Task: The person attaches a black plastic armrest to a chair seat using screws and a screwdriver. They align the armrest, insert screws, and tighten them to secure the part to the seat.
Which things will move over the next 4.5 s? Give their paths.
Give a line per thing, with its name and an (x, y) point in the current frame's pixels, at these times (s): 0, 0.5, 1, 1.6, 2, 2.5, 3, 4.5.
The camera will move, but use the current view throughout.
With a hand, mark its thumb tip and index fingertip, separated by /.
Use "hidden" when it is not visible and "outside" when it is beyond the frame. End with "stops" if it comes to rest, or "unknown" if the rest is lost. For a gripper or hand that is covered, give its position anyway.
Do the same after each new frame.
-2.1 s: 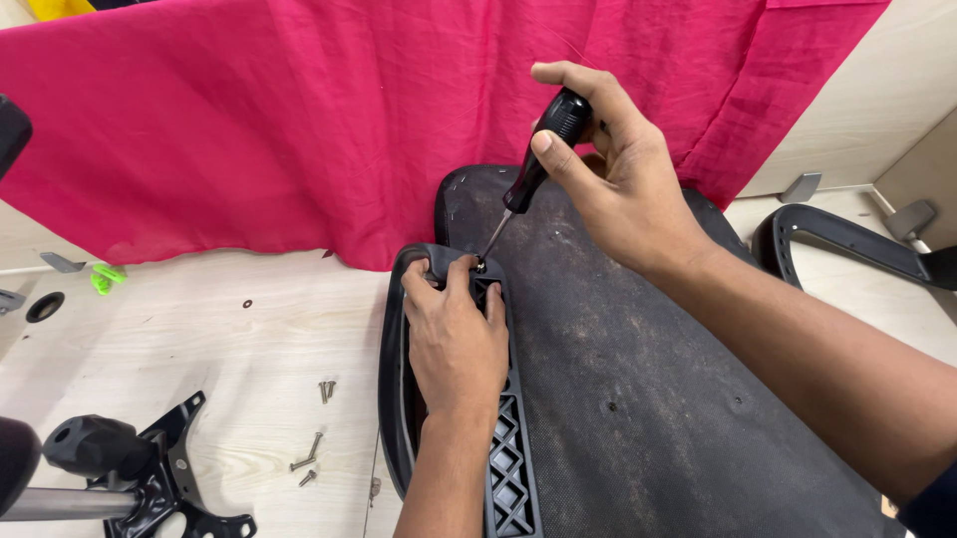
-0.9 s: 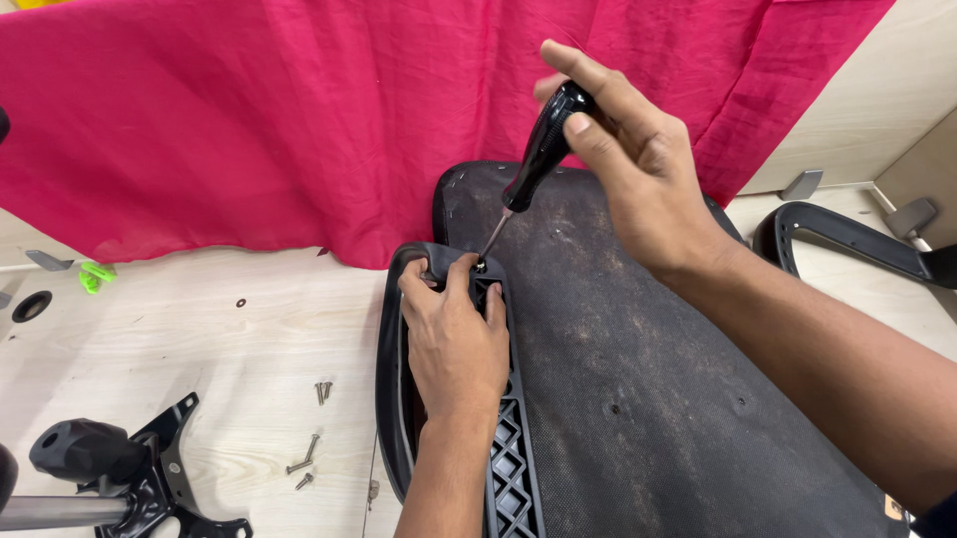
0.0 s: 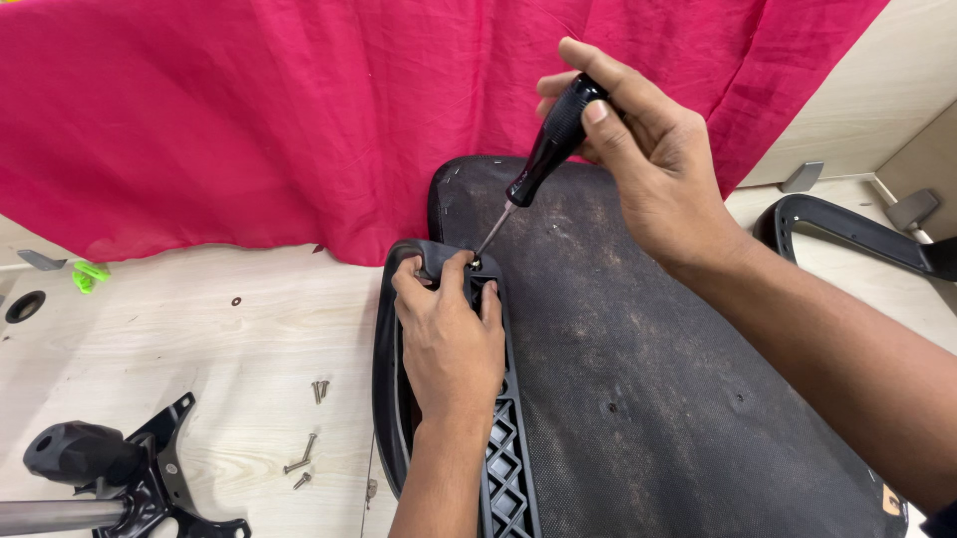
left hand: (493, 286)/(463, 257) (493, 286)/(463, 257) (492, 292)/(441, 244) (501, 282)/(430, 319) (495, 283)/(438, 318) stops
right hand: (587, 112)/(570, 48) (572, 116)/(546, 48) (548, 135)/(533, 65) (560, 127)/(544, 46) (574, 115)/(546, 51) (555, 116)/(530, 49) (561, 126)/(533, 65) (563, 128)/(541, 61)

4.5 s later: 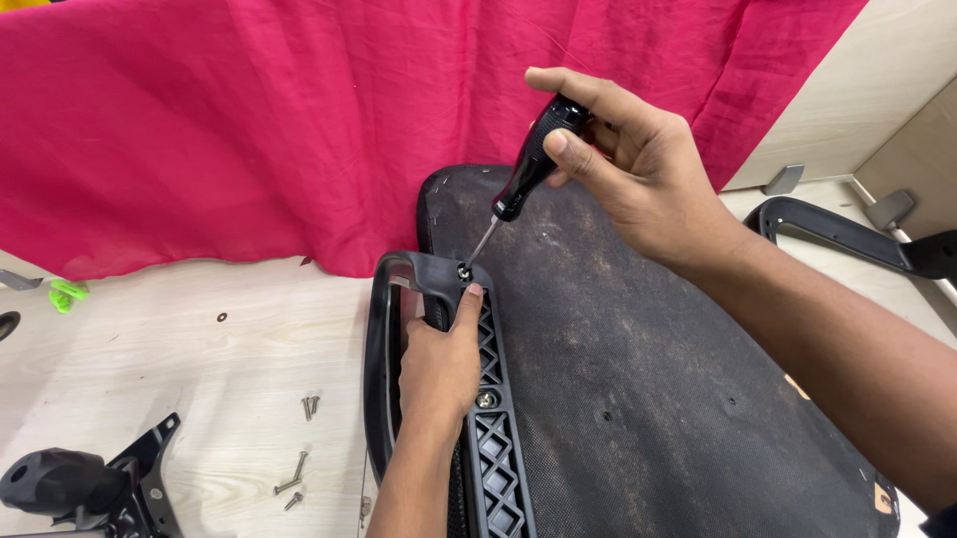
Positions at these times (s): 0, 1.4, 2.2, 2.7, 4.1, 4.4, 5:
right hand: (550, 141)/(527, 76) (563, 138)/(549, 68) (543, 157)/(536, 87) (550, 158)/(541, 98) (548, 163)/(532, 90) (557, 161)/(543, 74) (540, 162)/(523, 90)

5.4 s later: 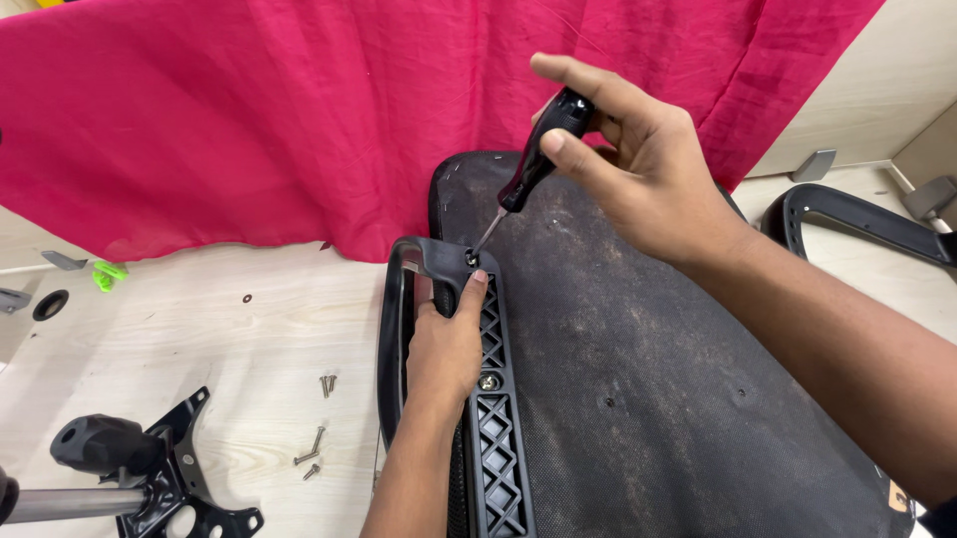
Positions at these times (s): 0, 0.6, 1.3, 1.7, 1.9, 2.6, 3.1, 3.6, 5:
right hand: (550, 144)/(538, 64) (562, 131)/(545, 54) (576, 130)/(559, 49) (568, 132)/(552, 57) (560, 131)/(544, 54) (562, 130)/(546, 47) (547, 132)/(534, 49) (555, 124)/(539, 38) (545, 137)/(520, 56)

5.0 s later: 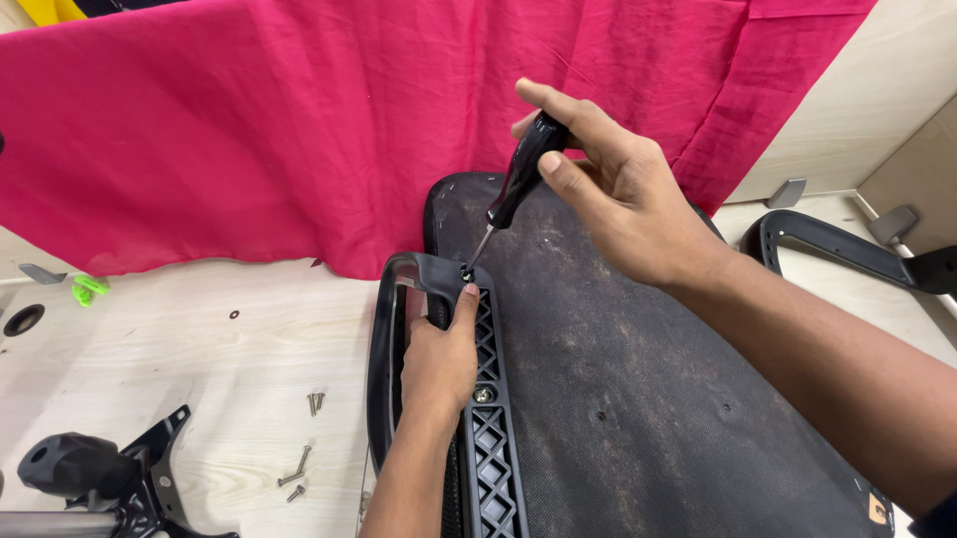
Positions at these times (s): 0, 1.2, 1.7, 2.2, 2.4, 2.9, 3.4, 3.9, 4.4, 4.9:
right hand: (542, 160)/(521, 86) (555, 146)/(537, 78) (532, 162)/(515, 102) (547, 157)/(527, 107) (550, 164)/(530, 105) (548, 163)/(531, 90) (552, 155)/(534, 90) (565, 156)/(548, 97) (544, 156)/(536, 98) (538, 157)/(536, 126)

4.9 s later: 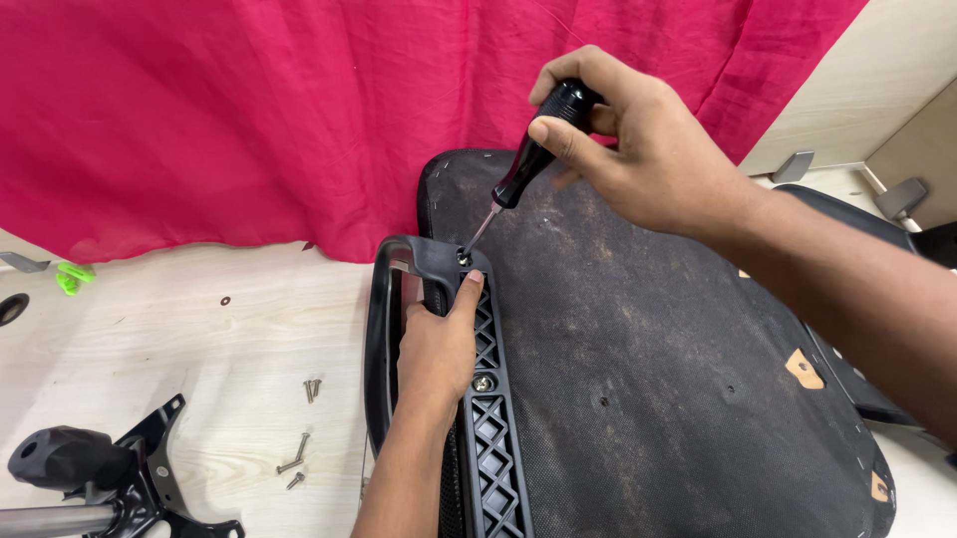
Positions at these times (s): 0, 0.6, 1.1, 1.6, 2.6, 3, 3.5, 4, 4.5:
black-handled screwdriver: (522, 167) (541, 184) (537, 191) (531, 188) (535, 189) (531, 181) (533, 178) (513, 177) (522, 181)
left hand: (478, 276)/(432, 315) (476, 276)/(436, 313) (475, 275)/(430, 312) (474, 280)/(439, 308) (484, 271)/(469, 287) (483, 269)/(473, 280) (482, 267)/(474, 276) (481, 266)/(470, 273) (482, 264)/(455, 268)
right hand: (537, 133)/(534, 99) (564, 200)/(528, 169) (553, 217)/(532, 186) (537, 211)/(537, 181) (546, 192)/(578, 174) (543, 167)/(543, 121) (560, 153)/(561, 132) (522, 158)/(532, 118) (537, 169)/(549, 132)

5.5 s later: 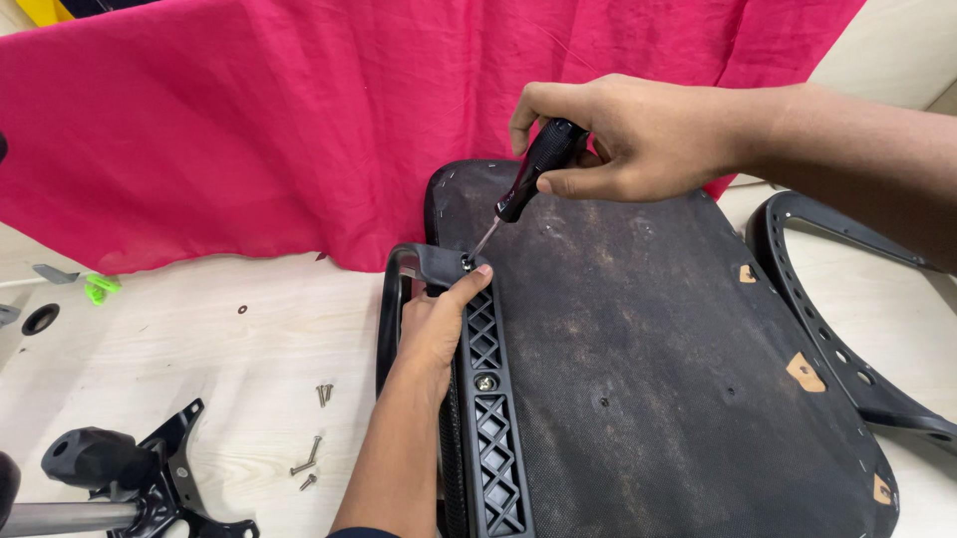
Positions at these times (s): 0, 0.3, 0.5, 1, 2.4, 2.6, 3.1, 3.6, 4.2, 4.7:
black-handled screwdriver: (523, 185) (520, 185) (515, 187) (523, 186) (534, 198) (537, 197) (529, 215) (525, 210) (540, 208) (543, 225)
left hand: (487, 272)/(468, 273) (487, 276)/(478, 279) (487, 277)/(478, 282) (486, 276)/(480, 282) (485, 275)/(479, 284) (485, 274)/(478, 284) (484, 273)/(481, 291) (489, 275)/(472, 297) (491, 276)/(447, 288) (490, 276)/(483, 297)
right hand: (545, 190)/(527, 143) (534, 194)/(529, 150) (532, 188)/(541, 160) (534, 180)/(550, 159) (542, 205)/(582, 187) (540, 210)/(543, 185) (533, 232)/(517, 216) (518, 235)/(499, 212) (551, 227)/(553, 212) (566, 254)/(513, 214)

